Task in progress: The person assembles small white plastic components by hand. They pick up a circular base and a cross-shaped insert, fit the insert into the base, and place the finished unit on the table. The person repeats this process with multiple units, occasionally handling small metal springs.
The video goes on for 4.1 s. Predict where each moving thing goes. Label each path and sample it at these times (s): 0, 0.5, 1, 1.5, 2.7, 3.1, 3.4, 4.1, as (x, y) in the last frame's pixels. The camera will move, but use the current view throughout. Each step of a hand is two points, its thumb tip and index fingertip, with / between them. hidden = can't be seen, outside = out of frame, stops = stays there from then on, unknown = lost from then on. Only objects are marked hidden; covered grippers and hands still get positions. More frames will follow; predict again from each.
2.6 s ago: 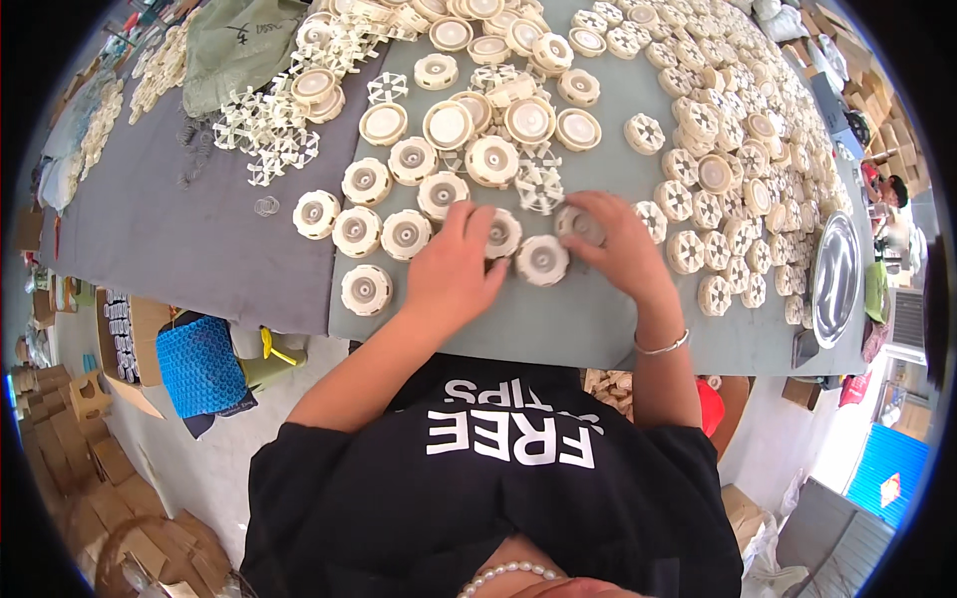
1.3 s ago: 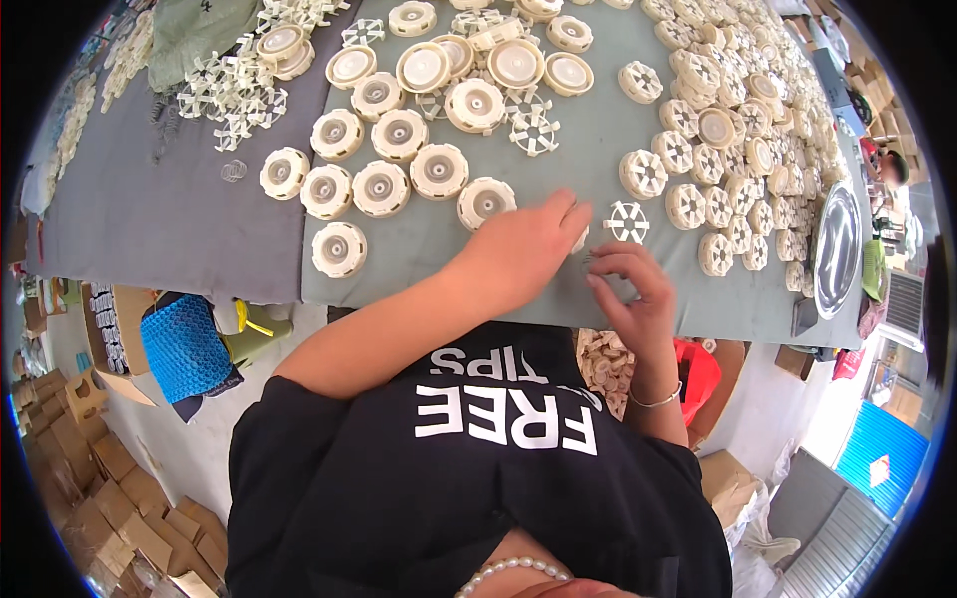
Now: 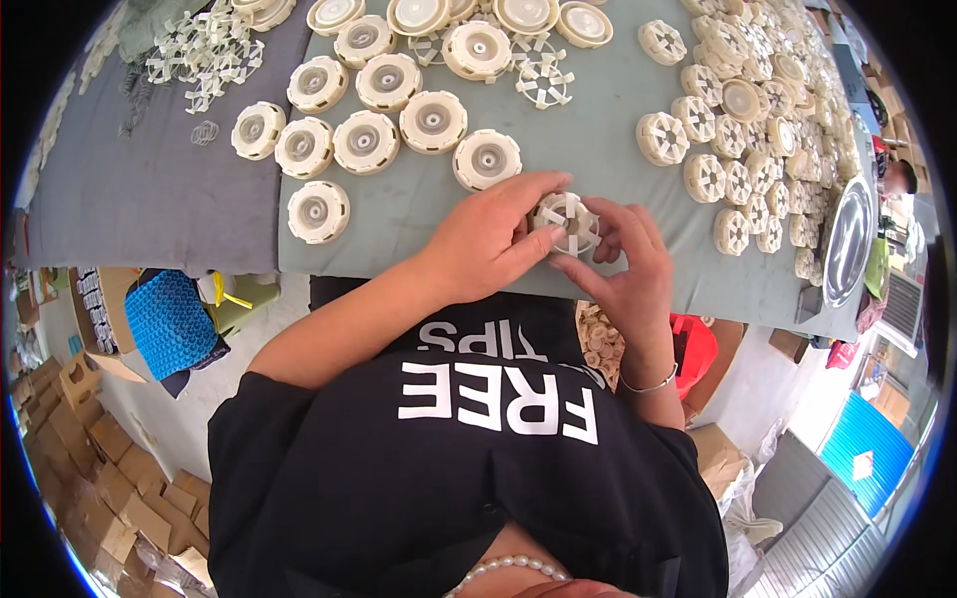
white round plastic base: (564, 224) (678, 139) hidden hidden hidden hidden hidden hidden
white round plastic base: (487, 160) (489, 157) (510, 187) (519, 217) hidden hidden hidden hidden
white round plastic base: (434, 121) (434, 121) (434, 121) (434, 121) (481, 189) (507, 219) stops
white spoked plastic insert: (568, 223) (681, 138) hidden hidden hidden hidden hidden hidden
white spoked plastic insert: hidden hidden (585, 144) (606, 191) hidden hidden hidden hidden
white spoked plastic insert: hidden hidden hidden (547, 144) (538, 130) (596, 186) (592, 180) (601, 205)
left hand: (545, 236)/(564, 177) (516, 219)/(522, 161) (516, 227)/(519, 158) (515, 255)/(530, 177) (477, 223)/(483, 155) (507, 257)/(522, 183) (500, 257)/(515, 179) (490, 244)/(518, 173)
right hand: (559, 264)/(585, 205) (658, 171)/(691, 137) (590, 148)/(590, 142) (598, 222)/(613, 167) (544, 157)/(553, 140) (606, 192)/(618, 179) (590, 212)/(612, 158) (599, 233)/(613, 176)

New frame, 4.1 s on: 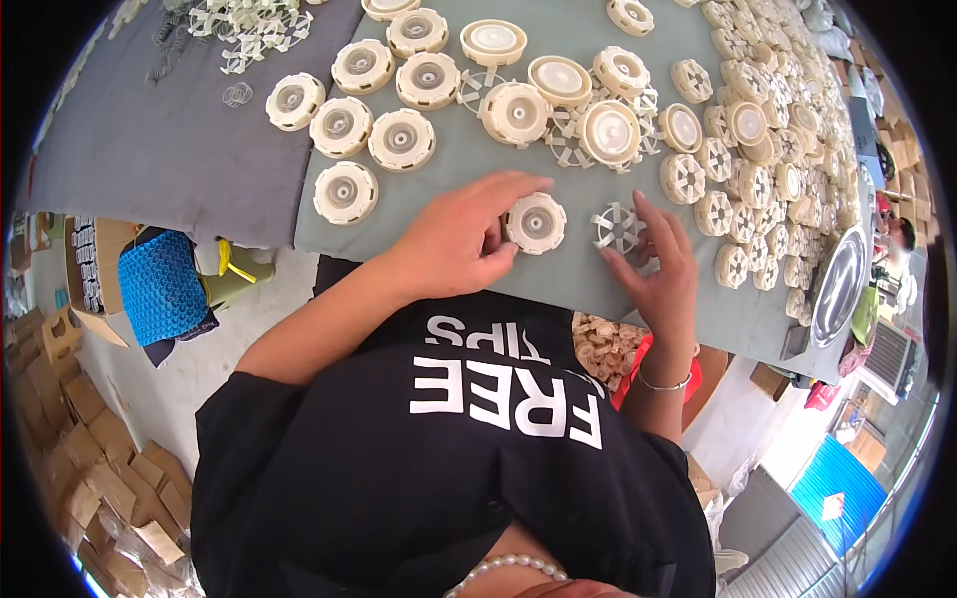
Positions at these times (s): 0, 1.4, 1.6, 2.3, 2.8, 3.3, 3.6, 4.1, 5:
white round plastic base: (535, 223) (539, 175) (520, 153) stops
white round plastic base: (402, 139) (402, 139) (402, 139) (474, 235) (475, 231) (481, 232) (484, 235) (546, 211) (546, 211)
white round plastic base: (345, 191) (345, 191) (345, 191) (345, 191) (345, 191) (345, 191) (345, 191) (358, 195) (442, 226)
white spoked plastic insert: (618, 227) (646, 130) hidden hidden hidden hidden hidden hidden hidden
white spoked plastic insert: hidden hidden (624, 184) (549, 219) (491, 242) (484, 233) (485, 236) (547, 211) (547, 211)
white spoked plastic insert: hidden hidden hidden hidden hidden hidden hidden (589, 151) (500, 286)
left hand: (509, 249)/(547, 185) (525, 158)/(518, 138) (511, 184)/(497, 132) (470, 262)/(500, 197) (480, 272)/(482, 189) (475, 256)/(488, 185) (481, 252)/(493, 188) (376, 222)/(344, 163) (448, 264)/(445, 196)
right hand: (611, 253)/(632, 201) (649, 156)/(660, 139) (630, 201)/(642, 177) (556, 249)/(559, 189) (520, 273)/(506, 216) (503, 267)/(497, 208) (503, 262)/(501, 218) (588, 180)/(604, 137) (511, 316)/(508, 250)

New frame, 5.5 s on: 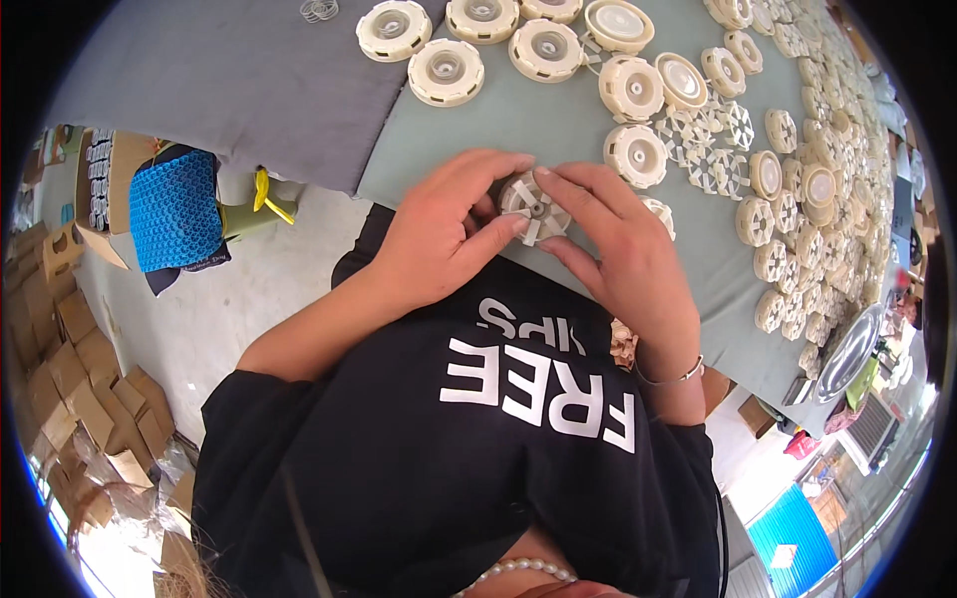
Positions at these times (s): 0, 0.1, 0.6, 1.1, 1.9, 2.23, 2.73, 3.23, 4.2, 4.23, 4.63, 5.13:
white round plastic base: (636, 155) (636, 155) (636, 155) (636, 155) (636, 155) (636, 155) (636, 155) (636, 155) (590, 209) (591, 210) (588, 208) hidden
white round plastic base: (656, 220) (656, 220) (656, 220) (822, 234) hidden hidden hidden hidden hidden hidden hidden hidden
white round plastic base: (532, 206) (534, 204) (752, 232) hidden hidden hidden hidden hidden hidden hidden hidden hidden
white round plastic base: (446, 72) (446, 72) (446, 72) (446, 73) (563, 189) (577, 217) (572, 222) (569, 211) hidden hidden hidden hidden
white round plastic base: (546, 49) (546, 49) (546, 49) (546, 49) (546, 49) (546, 49) (546, 49) (546, 49) (546, 49) (546, 49) (546, 49) (546, 70)
white spoked plastic insert: (659, 220) (659, 220) (659, 220) (824, 235) hidden hidden hidden hidden hidden hidden hidden hidden
white spoked plastic insert: (535, 208) (536, 205) (753, 232) hidden hidden hidden hidden hidden hidden hidden hidden hidden
white spoked plastic insert: hidden hidden hidden hidden (716, 264) (720, 264) (611, 242) (568, 212) hidden hidden hidden hidden
white spoked plastic insert: hidden hidden hidden hidden (686, 259) (686, 259) (686, 259) (686, 259) (673, 260) (673, 260) (708, 239) (639, 88)
left hand: (512, 221)/(524, 165) (513, 215)/(524, 156) (462, 135)/(435, 71) (458, 102)/(424, 39) (540, 225)/(564, 170) (559, 250)/(591, 185) (552, 261)/(573, 185) (548, 227)/(570, 168) (565, 246)/(595, 187) (571, 243)/(596, 185) (527, 96)/(541, 46) (554, 68)/(585, 31)
right hand: (553, 247)/(545, 178) (551, 246)/(546, 174) (730, 255)/(770, 220) (788, 220)/(835, 220) (725, 256)/(726, 245) (719, 255)/(738, 242) (610, 282)/(638, 220) (568, 251)/(587, 195) (656, 286)/(683, 237) (656, 284)/(684, 236) (671, 259)/(706, 222) (622, 124)/(646, 75)

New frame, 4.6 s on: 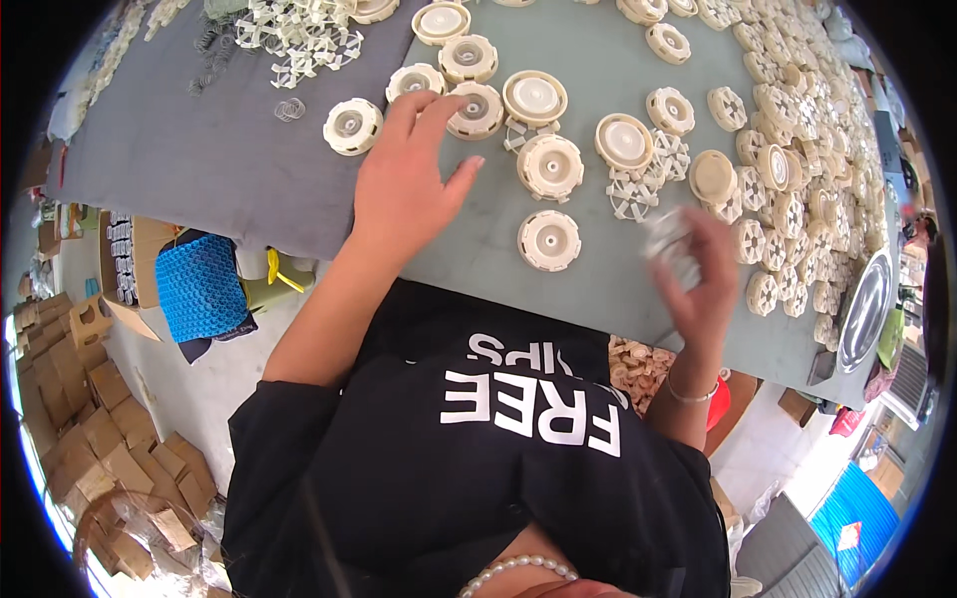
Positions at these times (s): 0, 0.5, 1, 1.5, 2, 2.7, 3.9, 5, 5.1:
white round plastic base: (473, 111) (486, 124) (514, 230) (512, 234) (517, 235) (654, 281) stops
white round plastic base: (468, 58) (468, 61) (538, 156) (529, 166) (529, 166) (529, 166) (529, 166) (548, 203) (548, 201)
white spoked plastic insert: (667, 239) (561, 119) (596, 231) (543, 249) (528, 238) (656, 280) stops
white spoked plastic insert: hidden hidden hidden hidden hidden hidden (612, 119) (556, 205) (553, 203)
left hand: (468, 154)/(468, 107) (493, 119)/(511, 77) (540, 265)/(560, 183) (508, 274)/(512, 207) (495, 245)/(506, 200) (524, 210)/(508, 138) (509, 103)/(509, 77) (528, 214)/(530, 165) (528, 216)/(533, 164)
right hand: (637, 268)/(662, 224) (559, 155)/(570, 102) (596, 261)/(612, 208) (562, 275)/(553, 218) (544, 270)/(539, 213) (655, 160)/(687, 119) (627, 131)/(622, 123) (554, 240)/(556, 181) (552, 240)/(552, 183)

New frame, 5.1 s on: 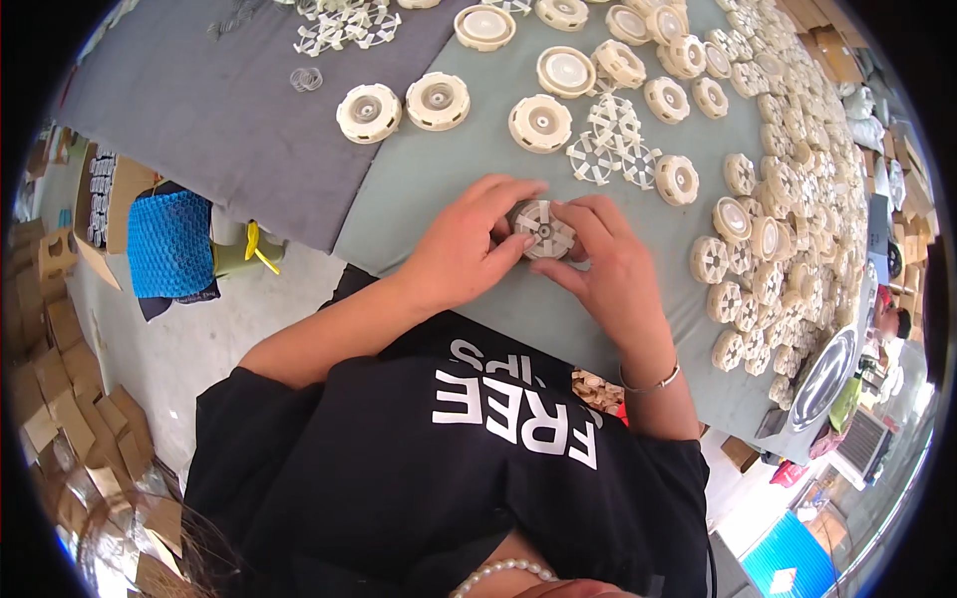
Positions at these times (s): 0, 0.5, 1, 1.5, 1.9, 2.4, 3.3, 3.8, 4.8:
white round plastic base: (541, 229) (747, 171) (747, 171) (747, 171) (747, 171) (747, 171) hidden hidden hidden
white round plastic base: (437, 102) (438, 100) (547, 239) (557, 248) (551, 234) (543, 229) (747, 188) hidden hidden
white round plastic base: (368, 114) (368, 114) (368, 114) (368, 114) (368, 114) (368, 114) (368, 114) (368, 114) (538, 222)
white round plastic base: (676, 179) (678, 178) (607, 262) stops
white spoked plastic insert: (544, 230) (754, 171) (754, 171) (754, 171) (754, 171) (754, 171) hidden hidden hidden
white spoked plastic insert: (639, 164) (639, 164) (634, 158) (654, 220) (654, 228) (558, 237) (749, 187) hidden hidden
white spoked plastic insert: (592, 158) (592, 158) (592, 158) (592, 158) (592, 158) (592, 158) (592, 158) (607, 182) (642, 199)
small metal spring: (307, 79) (307, 79) (307, 79) (307, 79) (307, 79) (307, 79) (307, 79) (346, 94) hidden
left hand: (523, 243)/(538, 192) (435, 131)/(435, 67) (535, 273)/(555, 210) (543, 280)/(569, 217) (535, 268)/(565, 201) (541, 257)/(542, 195) (318, 99)/(315, 73) (350, 96)/(359, 64) (530, 245)/(536, 192)
right hand: (541, 270)/(553, 215) (670, 191)/(702, 159) (620, 184)/(633, 162) (668, 190)/(672, 184) (646, 249)/(658, 201) (570, 265)/(575, 212) (716, 208)/(747, 185) (612, 210)/(616, 198) (630, 228)/(647, 177)

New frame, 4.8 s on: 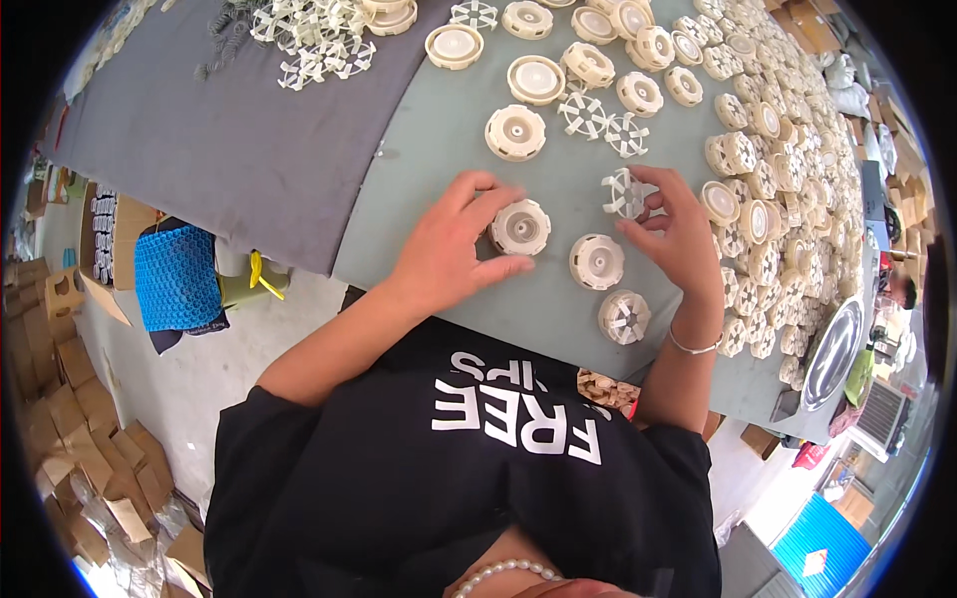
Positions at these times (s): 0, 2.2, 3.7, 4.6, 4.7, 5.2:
white round plastic base: (514, 133) (514, 133) (514, 133) (521, 132) (520, 134) (526, 223)
white round plastic base: (597, 260) (597, 260) (559, 225) hidden hidden hidden
white spoked plastic insert: (625, 135) (625, 135) (637, 193) hidden hidden hidden
white spoked plastic insert: (583, 115) (583, 115) (583, 115) (583, 115) (583, 115) (594, 172)
small metal spring: hidden (630, 247) (551, 224) hidden hidden hidden
left hand: (520, 250)/(521, 199) (542, 208)/(538, 187) (551, 247)/(562, 204) (522, 163)/(511, 99) (520, 163)/(514, 99) (530, 256)/(532, 193)
right hand: (619, 225)/(630, 172) (626, 259)/(633, 238) (633, 222)/(644, 177) (668, 159)/(692, 133) (596, 139)/(612, 104) (602, 205)/(606, 158)

